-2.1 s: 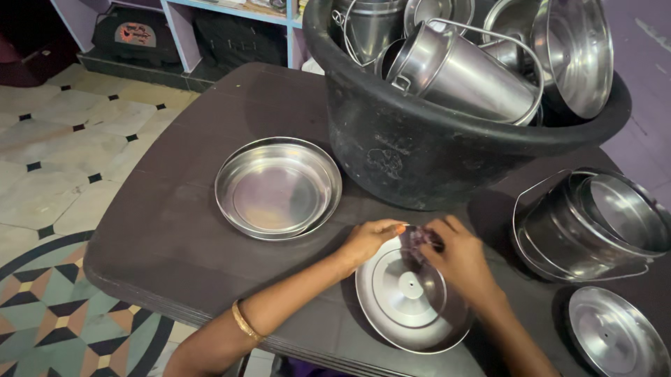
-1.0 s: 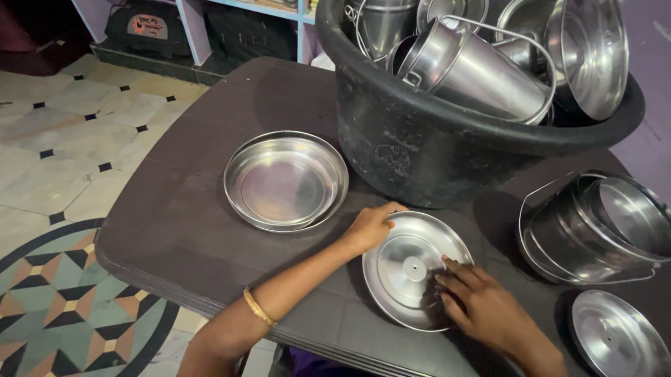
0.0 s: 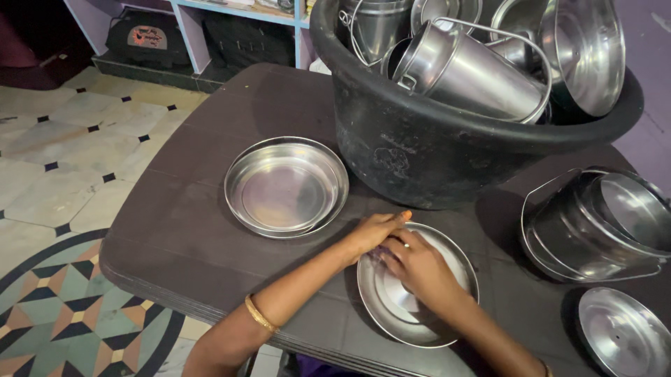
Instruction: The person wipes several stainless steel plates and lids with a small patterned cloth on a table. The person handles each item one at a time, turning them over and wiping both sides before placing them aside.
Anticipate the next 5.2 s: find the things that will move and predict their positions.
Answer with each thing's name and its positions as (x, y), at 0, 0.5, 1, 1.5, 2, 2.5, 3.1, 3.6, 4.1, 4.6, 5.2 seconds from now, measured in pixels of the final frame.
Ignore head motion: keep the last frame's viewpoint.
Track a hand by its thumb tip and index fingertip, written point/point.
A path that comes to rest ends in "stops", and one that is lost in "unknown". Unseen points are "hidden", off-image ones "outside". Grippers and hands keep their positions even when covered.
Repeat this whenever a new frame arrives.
small purple patterned cloth: (382, 254) (444, 278) (373, 291) (427, 253) (390, 300) (384, 273) (436, 307) (432, 263) (405, 280) (439, 311) (432, 256)
left hand: (405, 217)/(408, 230) (397, 235)/(409, 224) (401, 228)/(406, 225) (400, 227)/(403, 221) (398, 226)/(401, 220) (400, 223)/(400, 221) (399, 224)/(399, 217) (400, 222)/(400, 216) (400, 224)/(401, 215) (398, 225)/(402, 216) (405, 230)/(409, 220)
right hand: (384, 260)/(382, 243) (441, 286)/(450, 276) (386, 307)/(380, 286) (427, 258)/(435, 242) (396, 315)/(395, 295) (396, 286)/(388, 269) (429, 305)/(433, 289) (428, 264)/(429, 252) (403, 281)/(399, 266) (435, 308)/(433, 294) (430, 245)/(438, 241)

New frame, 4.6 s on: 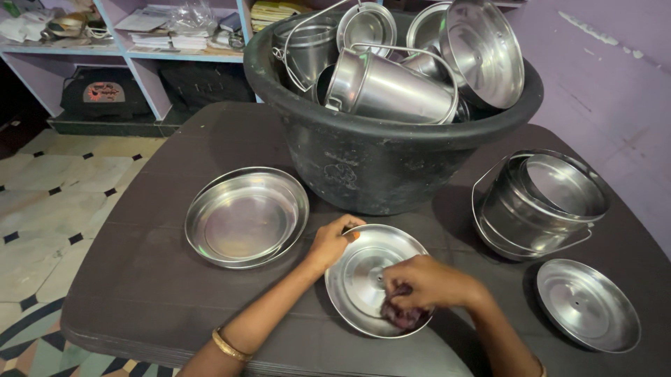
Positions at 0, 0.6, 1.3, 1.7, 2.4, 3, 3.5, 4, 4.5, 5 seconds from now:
round steel lid with center hole: (382, 281) (387, 285) (379, 287) (381, 285) (381, 285) (381, 285) (381, 285) (381, 285) (378, 287) (376, 298)
small purple patterned cloth: (402, 308) (390, 256) (349, 308) (338, 298) (343, 304) (344, 304) (342, 303) (343, 296) (339, 291) (332, 282)
flat steel plate with raised rim: (244, 219) (244, 219) (244, 219) (242, 219) (230, 192) (221, 189) (246, 202) (250, 203) (242, 202) (242, 202)
left hand: (358, 233)/(361, 224) (364, 236)/(368, 226) (353, 232)/(362, 227) (302, 218)/(292, 202) (235, 176)/(229, 165) (211, 171)/(201, 165) (279, 195)/(278, 188) (294, 206)/(290, 190) (344, 242)/(347, 227) (348, 228)/(343, 254)
right hand: (397, 305)/(394, 292) (387, 247)/(395, 241) (356, 319)/(342, 303) (351, 310)/(341, 297) (352, 308)/(342, 298) (352, 307)/(342, 297) (350, 308)/(340, 299) (347, 312)/(336, 295) (353, 306)/(338, 302) (351, 292)/(332, 282)

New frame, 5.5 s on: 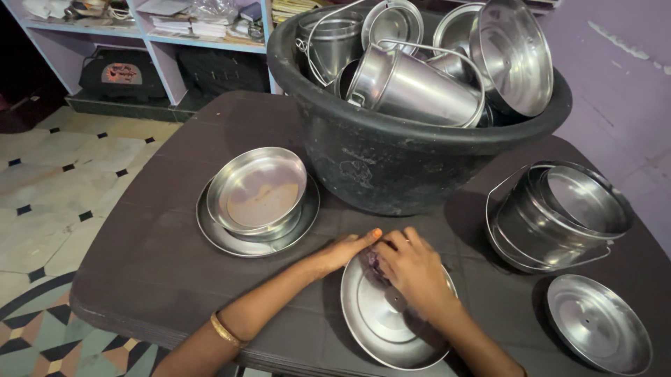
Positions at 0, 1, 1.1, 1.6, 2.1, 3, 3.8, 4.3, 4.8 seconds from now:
round steel lid with center hole: (398, 304) (398, 303) (396, 303) (402, 301) (392, 278) (373, 272) (373, 302) (378, 301) (373, 289)
small purple patterned cloth: (377, 262) (358, 270) (362, 266) (387, 251) (416, 235) (411, 242) (397, 256) (402, 257) (410, 252)
left hand: (375, 233)/(370, 250) (364, 229)/(379, 246) (362, 227)/(376, 244) (368, 252)/(371, 254) (357, 233)/(360, 226) (352, 220)/(354, 211) (362, 246)/(365, 243) (370, 249)/(362, 243) (361, 233)/(357, 214)
right hand: (380, 265)/(378, 252) (362, 278)/(349, 252) (366, 268)/(359, 243) (392, 251)/(395, 235) (414, 234)/(419, 221) (407, 241)/(419, 236) (392, 260)/(400, 248) (400, 258)/(406, 247) (405, 254)/(416, 244)

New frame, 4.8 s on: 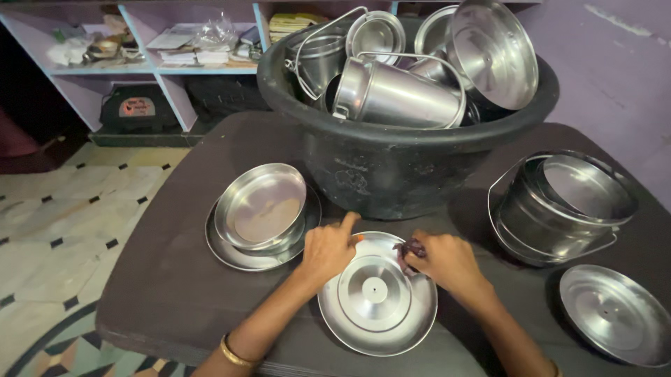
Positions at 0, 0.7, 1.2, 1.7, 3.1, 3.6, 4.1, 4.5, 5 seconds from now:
round steel lid with center hole: (376, 293) (378, 289) (380, 301) (375, 286) (375, 309) (379, 281) (379, 266) (371, 253) (413, 284)
small purple patterned cloth: (410, 253) (411, 250) (407, 256) (410, 252) (398, 261) (414, 247) (424, 241) (437, 237) (460, 232)
left hand: (360, 238)/(355, 220) (356, 237)/(365, 210) (370, 244)/(374, 235) (350, 233)/(355, 207) (368, 249)/(376, 241) (353, 231)/(354, 224) (354, 215)/(348, 216) (338, 206)/(336, 204) (380, 223)/(385, 225)
right hand: (405, 256)/(416, 245) (409, 252)/(420, 244) (405, 254)/(415, 246) (408, 252)/(420, 244) (397, 262)/(404, 251) (410, 245)/(420, 236) (421, 240)/(428, 229) (436, 230)/(426, 219) (447, 229)/(450, 210)

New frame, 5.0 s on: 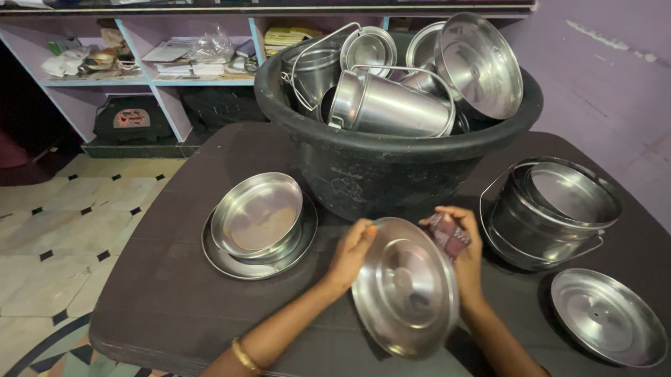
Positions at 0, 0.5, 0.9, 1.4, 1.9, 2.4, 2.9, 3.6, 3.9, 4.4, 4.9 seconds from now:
round steel lid with center hole: (405, 287) (409, 308) (381, 309) (355, 300) (340, 289) (374, 258) (372, 259) (387, 258) (394, 263) (392, 254) (395, 261)
small purple patterned cloth: (449, 235) (431, 246) (420, 273) (360, 317) (341, 247) (413, 227) (397, 225) (373, 222) (377, 223) (428, 204) (424, 204)
left hand: (372, 228)/(377, 230) (389, 243)/(397, 246) (388, 246)/(399, 253) (366, 295)/(380, 296) (352, 269)/(370, 265) (362, 231)/(388, 220) (366, 254)/(373, 231) (372, 264)/(381, 241) (379, 276)/(386, 260) (373, 273)/(383, 255) (380, 275)/(384, 268)
right hand: (436, 232)/(439, 214) (424, 240)/(430, 229) (427, 255)/(419, 254) (336, 349)/(331, 335) (331, 220)/(328, 238) (388, 188)/(394, 209) (346, 218)/(352, 214) (360, 232)/(358, 230) (377, 218)/(374, 215) (439, 188)/(429, 199) (377, 224)/(377, 218)

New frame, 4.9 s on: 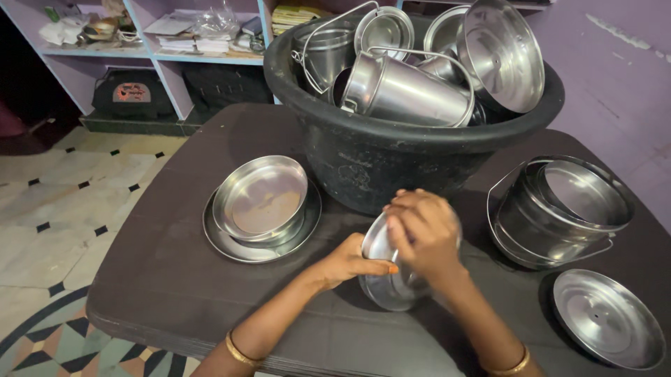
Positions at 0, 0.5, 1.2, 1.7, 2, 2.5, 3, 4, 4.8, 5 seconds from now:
round steel lid with center hole: (407, 257) (394, 250) (393, 254) (405, 250) (404, 264) (404, 273) (402, 280) (405, 288) (401, 292) (400, 296)
small purple patterned cloth: (439, 200) (435, 200) (409, 214) (398, 256) (408, 288) (430, 300) (416, 238) hidden (449, 280) (441, 260)
left hand: (390, 270)/(394, 262) (377, 249)/(387, 239) (379, 239)/(386, 216) (362, 214)/(371, 227) (370, 218)/(379, 219) (387, 233)/(387, 232) (383, 233)/(380, 239) (391, 240)/(384, 231) (389, 241)/(391, 234) (390, 238)/(394, 235)
right hand: (393, 218)/(392, 211) (444, 190)/(440, 197) (399, 210)/(405, 193) (346, 289)/(346, 271) (386, 329)/(373, 318) (428, 336)/(412, 322) (410, 239)/(409, 226) (371, 343)/(370, 327) (464, 293)/(456, 286) (458, 272)/(435, 247)

